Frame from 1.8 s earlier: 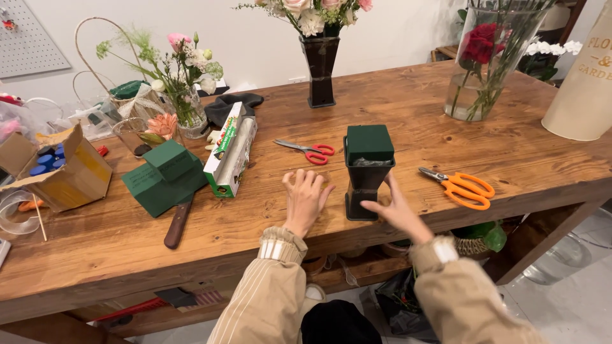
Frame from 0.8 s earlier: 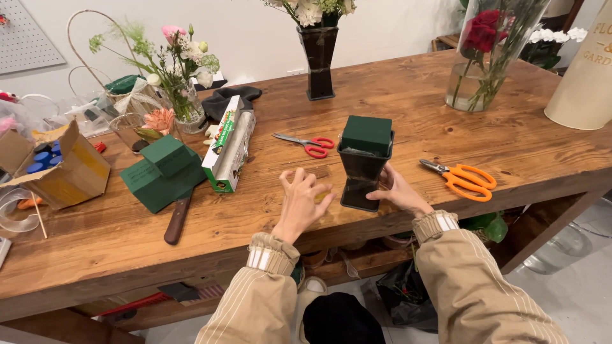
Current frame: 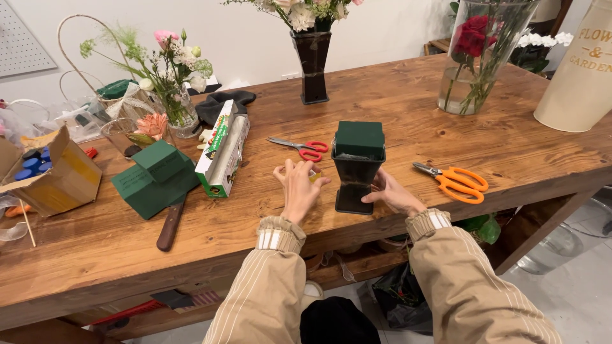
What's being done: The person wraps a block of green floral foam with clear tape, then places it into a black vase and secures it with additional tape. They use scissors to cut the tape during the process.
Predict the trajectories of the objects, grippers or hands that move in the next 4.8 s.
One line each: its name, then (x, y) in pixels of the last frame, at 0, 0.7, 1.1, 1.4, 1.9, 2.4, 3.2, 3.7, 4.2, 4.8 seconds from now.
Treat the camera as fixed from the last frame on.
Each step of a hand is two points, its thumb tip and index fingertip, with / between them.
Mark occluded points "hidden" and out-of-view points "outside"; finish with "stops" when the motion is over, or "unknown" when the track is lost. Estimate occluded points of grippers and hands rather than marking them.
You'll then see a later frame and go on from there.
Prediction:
clear tape roll with yellow core: (313, 180) (315, 189) (307, 183) (314, 172) (329, 178) (335, 197) (300, 206) (300, 176) (297, 221) (294, 227)
left hand: (329, 181)/(319, 174) (336, 192)/(322, 182) (321, 184)/(313, 177) (330, 175)/(319, 169) (342, 177)/(335, 172) (352, 196)/(339, 193) (310, 203)/(308, 200) (309, 183)/(307, 178) (308, 217)/(306, 213) (304, 222)/(302, 223)
right hand: (359, 206)/(359, 162) (355, 191)/(358, 172) (364, 189)/(363, 175) (364, 189)/(364, 175) (366, 189)/(385, 165) (344, 204)/(370, 179) (356, 207)/(357, 179) (360, 208)/(356, 178) (360, 207)/(354, 178) (356, 209)/(352, 182)

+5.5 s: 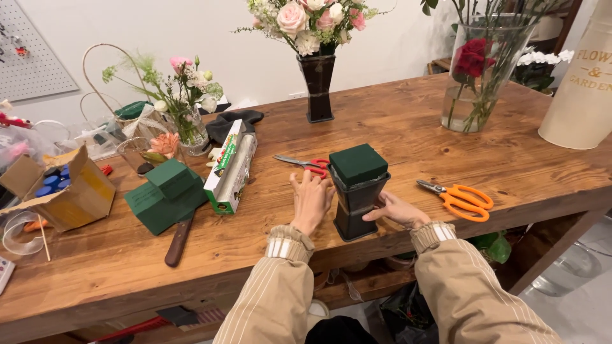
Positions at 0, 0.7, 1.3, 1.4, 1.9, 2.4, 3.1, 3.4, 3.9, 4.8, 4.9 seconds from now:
black vase with green floral foam: (357, 194) (351, 194) (342, 189) (340, 188) (341, 192) (341, 192) (346, 189) (348, 187) (348, 188) (339, 198) (340, 200)
clear tape roll with yellow core: hidden hidden hidden hidden hidden (297, 193) hidden hidden hidden (383, 133) (388, 116)
left hand: (334, 190)/(330, 188) (333, 207)/(327, 204) (333, 214)/(324, 210) (332, 214)/(323, 214) (310, 212)/(302, 210) (310, 203)/(311, 208) (331, 188)/(335, 195) (334, 186)/(338, 193) (333, 194)/(342, 180) (398, 138)/(399, 123) (415, 121)/(405, 106)
right hand: (367, 221)/(360, 192) (348, 223)/(365, 178) (334, 207)/(354, 178) (337, 211)/(354, 177) (344, 214)/(349, 163) (338, 212)/(346, 174) (333, 211)/(355, 172) (336, 202)/(356, 169) (333, 201)/(342, 169) (352, 188)/(332, 179) (351, 189)/(332, 181)

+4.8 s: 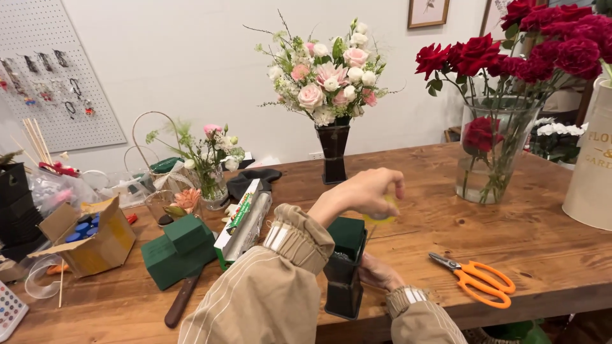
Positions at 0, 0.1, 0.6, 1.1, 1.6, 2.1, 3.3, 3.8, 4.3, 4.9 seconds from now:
clear tape roll with yellow core: (381, 209) (385, 195) (383, 170) (386, 175) (383, 174) (368, 176) (349, 176) (326, 180) (312, 183) (302, 189)
left hand: (396, 216)/(397, 201) (410, 201)/(401, 186) (411, 171)/(399, 157) (412, 172)/(402, 161) (409, 171)/(399, 161) (393, 173)/(385, 163) (372, 175)/(364, 164) (345, 175)/(338, 165) (327, 175)/(321, 166) (315, 182)/(309, 175)
right hand: (357, 257)/(339, 246) (357, 258)/(339, 248) (387, 238)/(384, 232) (370, 242)/(367, 236) (364, 242)/(362, 237) (361, 232)/(360, 226) (357, 229)/(356, 223) (350, 218)/(345, 217) (331, 208)/(325, 204) (318, 206)/(311, 203)

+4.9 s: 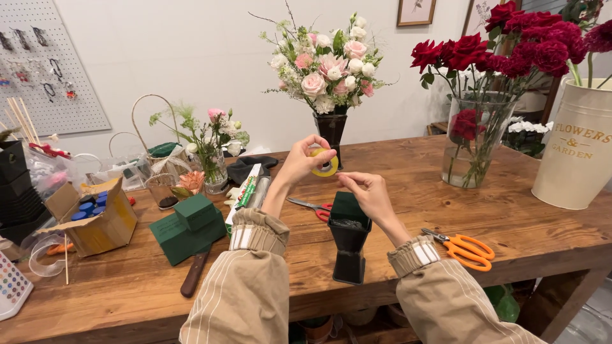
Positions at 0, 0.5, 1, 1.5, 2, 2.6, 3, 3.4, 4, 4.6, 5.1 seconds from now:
black vase with green floral foam: (349, 238) (349, 238) (353, 234) (360, 229) (360, 227) (360, 227) (359, 233) (361, 240) (362, 235) (364, 230) (361, 237)
clear tape roll with yellow core: (323, 162) (301, 176) (324, 234) (345, 259) (347, 257) (350, 255) (328, 247) (337, 238) (339, 255) (349, 260) (343, 257)
left hand: (336, 156)/(330, 150) (314, 168)/(309, 165) (322, 220)/(322, 226) (343, 255)/(341, 251) (352, 247)/(345, 255) (347, 257)/(349, 256) (333, 254)/(331, 248) (340, 243)/(336, 239) (357, 257)/(345, 248) (362, 263)/(353, 254) (334, 252)/(330, 246)
right hand: (339, 178)/(332, 175) (340, 179)/(337, 164) (334, 255)/(374, 236) (354, 246)/(372, 211) (343, 230)/(387, 201) (352, 241)/(362, 229) (354, 248)/(360, 233) (362, 257)/(360, 239) (341, 274)/(380, 242) (358, 267)/(373, 241) (362, 270)/(369, 227)

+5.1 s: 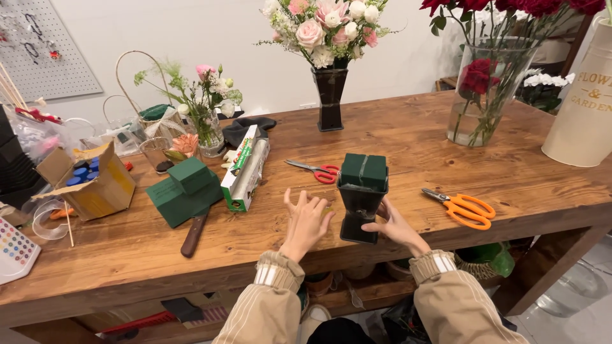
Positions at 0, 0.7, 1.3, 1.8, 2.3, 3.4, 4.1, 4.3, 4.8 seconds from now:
clear tape roll with yellow core: (341, 218) (333, 215) (326, 204) (319, 195) (350, 181) hidden (385, 141) (389, 136) (391, 124)
left hand: (332, 213)/(328, 207) (348, 218)/(337, 209) (331, 220)/(322, 218) (326, 214)/(332, 213) (354, 187)/(354, 195) (361, 178)/(374, 174) (379, 135)/(403, 119) (384, 130)/(410, 114) (397, 123)/(417, 105)
right hand: (360, 230)/(369, 188) (343, 220)/(381, 188) (361, 223)/(361, 184) (355, 214)/(359, 182) (352, 215)/(360, 179) (350, 194)/(363, 162) (365, 185)/(353, 168) (374, 187)/(361, 178) (388, 174)/(384, 155)

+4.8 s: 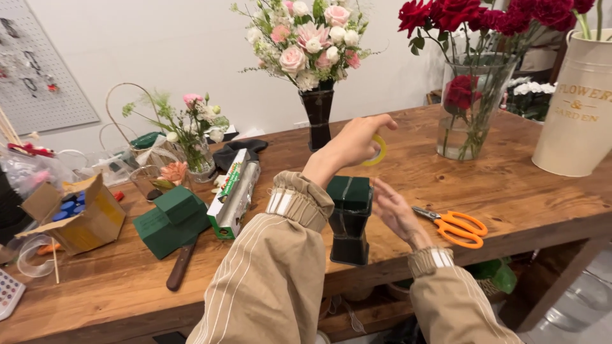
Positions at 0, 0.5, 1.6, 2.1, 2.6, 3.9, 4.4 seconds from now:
black vase with green floral foam: (349, 221) (349, 221) (349, 221) (349, 221) (349, 221) (351, 219) (352, 206)
clear tape roll with yellow core: (373, 150) (379, 154) (344, 153) (324, 146) (318, 150) (314, 212) (338, 242)
left hand: (378, 148)/(397, 129) (386, 150)/(404, 132) (350, 152)/(363, 136) (331, 143)/(339, 136) (325, 148)/(331, 141) (317, 209)/(316, 198) (337, 235)/(337, 233)
right hand: (376, 198)/(372, 178) (371, 194)/(370, 188) (372, 181)/(372, 177) (351, 169)/(352, 157) (341, 175)/(344, 163) (333, 237)/(376, 215) (346, 228)/(365, 185)

